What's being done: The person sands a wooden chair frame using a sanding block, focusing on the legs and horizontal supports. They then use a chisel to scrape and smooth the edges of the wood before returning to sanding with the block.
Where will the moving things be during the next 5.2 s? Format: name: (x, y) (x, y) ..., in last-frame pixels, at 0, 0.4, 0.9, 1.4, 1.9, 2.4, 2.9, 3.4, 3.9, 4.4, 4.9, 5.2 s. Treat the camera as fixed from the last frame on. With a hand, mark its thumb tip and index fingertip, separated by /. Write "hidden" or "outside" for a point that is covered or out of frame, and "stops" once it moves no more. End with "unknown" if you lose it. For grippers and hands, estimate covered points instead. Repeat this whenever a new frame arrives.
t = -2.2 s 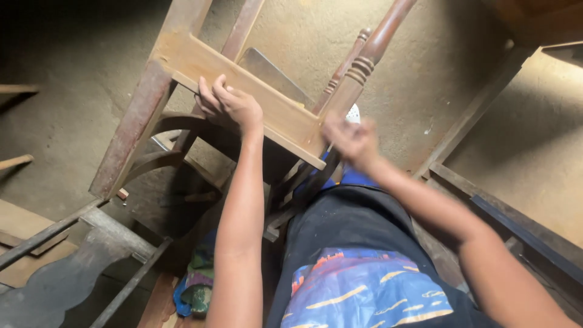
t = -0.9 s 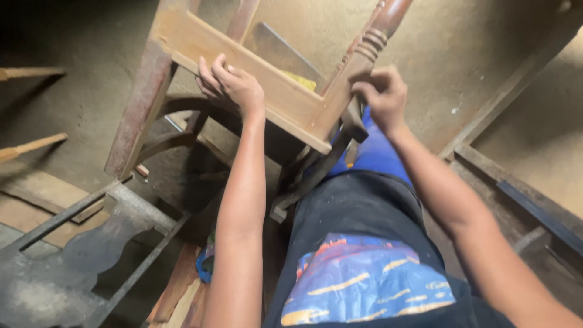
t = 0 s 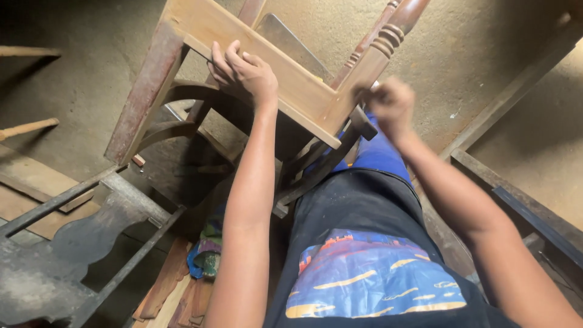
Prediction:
small reddish-brown sanding pad: (363, 93) (351, 128) (356, 113) (368, 92) (352, 106) (376, 72) (379, 70) (356, 101) (346, 107) (381, 62) (335, 117) (471, 29)
right hand: (369, 93)/(375, 98) (358, 130)/(354, 132) (356, 111)/(357, 116) (365, 95)/(370, 96) (348, 104)/(366, 99) (374, 65)/(389, 71) (385, 64)/(397, 72) (354, 94)/(370, 100) (346, 103)/(359, 107) (381, 54)/(394, 58) (335, 114)/(349, 115) (466, 19)/(472, 20)

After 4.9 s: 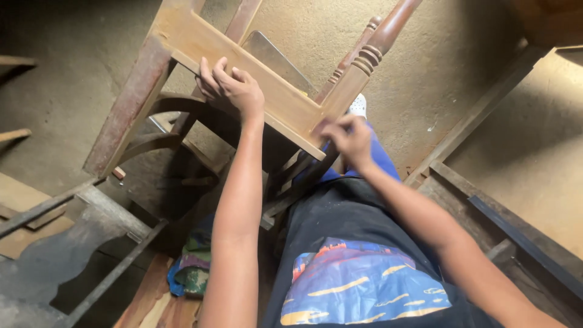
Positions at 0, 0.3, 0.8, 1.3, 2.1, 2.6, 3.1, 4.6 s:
wooden chair frame with turned legs: (249, 82) (251, 87) (261, 92) (261, 98) (271, 96) (272, 98) (274, 101) (274, 104)
small reddish-brown sanding pad: (323, 130) (447, 53) (436, 63) (345, 57) (331, 79) (331, 75) (317, 102) (322, 102)
left hand: (232, 75)/(226, 64) (230, 76)/(223, 64) (269, 112)/(246, 108) (265, 115)/(243, 120) (265, 109)/(249, 123) stops
right hand: (323, 128)/(337, 129) (442, 45)/(447, 46) (443, 62)/(451, 57) (346, 54)/(335, 57) (347, 65)/(331, 83) (349, 62)/(330, 79) (324, 90)/(314, 106) (341, 87)/(320, 112)

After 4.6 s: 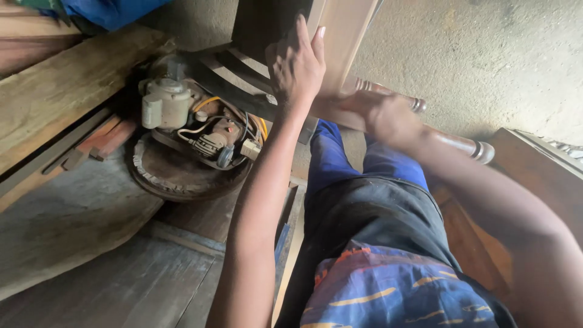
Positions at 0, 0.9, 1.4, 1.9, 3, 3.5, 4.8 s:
wooden chair frame with turned legs: (332, 44) (323, 60) (327, 62) (326, 52) (332, 53) (332, 51) (332, 48)
small reddish-brown sanding pad: (348, 103) (335, 105) (373, 105) (331, 89) (361, 114) (336, 111) (335, 86)
left hand: (319, 30)/(299, 16) (312, 35)/(299, 44) (313, 35)/(302, 49) (312, 32)/(291, 26) (317, 31)/(296, 18) (318, 29)/(298, 21) (316, 33)/(301, 39)
right hand: (368, 119)/(336, 105) (337, 100)/(327, 109) (379, 101)/(371, 109) (339, 88)/(326, 98) (359, 118)/(353, 117) (355, 117)/(342, 110) (343, 82)/(325, 93)

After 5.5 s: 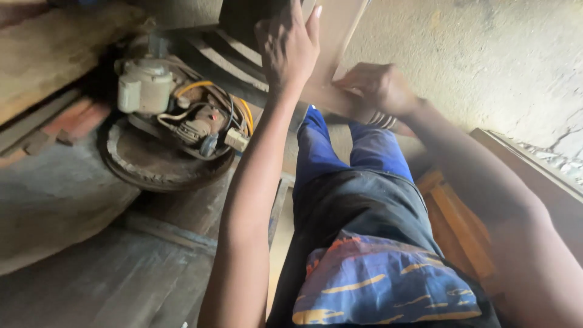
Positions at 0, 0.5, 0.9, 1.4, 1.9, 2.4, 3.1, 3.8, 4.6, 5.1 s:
small reddish-brown sanding pad: (342, 84) (331, 83) (346, 94) (374, 107) (380, 109) (367, 103) (368, 101) (376, 99) (390, 97) (342, 88)
left hand: (319, 8)/outside (321, 6)/(299, 6) (317, 10)/outside (318, 9)/(298, 4) (318, 8)/(300, 14) (319, 11)/(295, 0) (318, 9)/(296, 4) stops
right hand: (353, 79)/(338, 85) (327, 99)/(326, 95) (359, 102)/(341, 92) (384, 117)/(371, 108) (387, 126)/(379, 110) (371, 108)/(358, 101) (381, 118)/(362, 98) (389, 129)/(368, 100) (390, 115)/(377, 105) (340, 111)/(329, 96)

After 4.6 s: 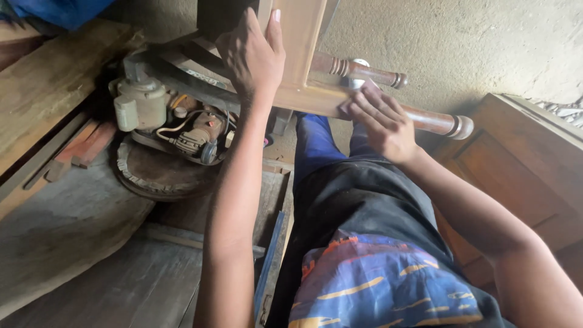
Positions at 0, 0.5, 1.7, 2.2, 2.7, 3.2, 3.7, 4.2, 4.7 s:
wooden chair frame with turned legs: (293, 38) (292, 42) (276, 9) (259, 20) (266, 16) (268, 16) (276, 21) stops
small reddish-brown sanding pad: (362, 97) (313, 92) (374, 119) (307, 81) (308, 73) (322, 137) (305, 114) (261, 97) (271, 96)
left hand: (273, 15)/(257, 17) (272, 13)/(254, 16) (269, 20)/outside (259, 22)/outside (261, 16)/outside (262, 20)/outside (266, 20)/outside (258, 16)/outside (256, 16)/outside
right hand: (365, 114)/(350, 107) (315, 115)/(301, 102) (391, 103)/(379, 108) (314, 74)/(325, 76) (310, 65)/(322, 73) (324, 134)/(325, 135) (321, 134)/(298, 116) (272, 120)/(256, 101) (283, 117)/(266, 101)

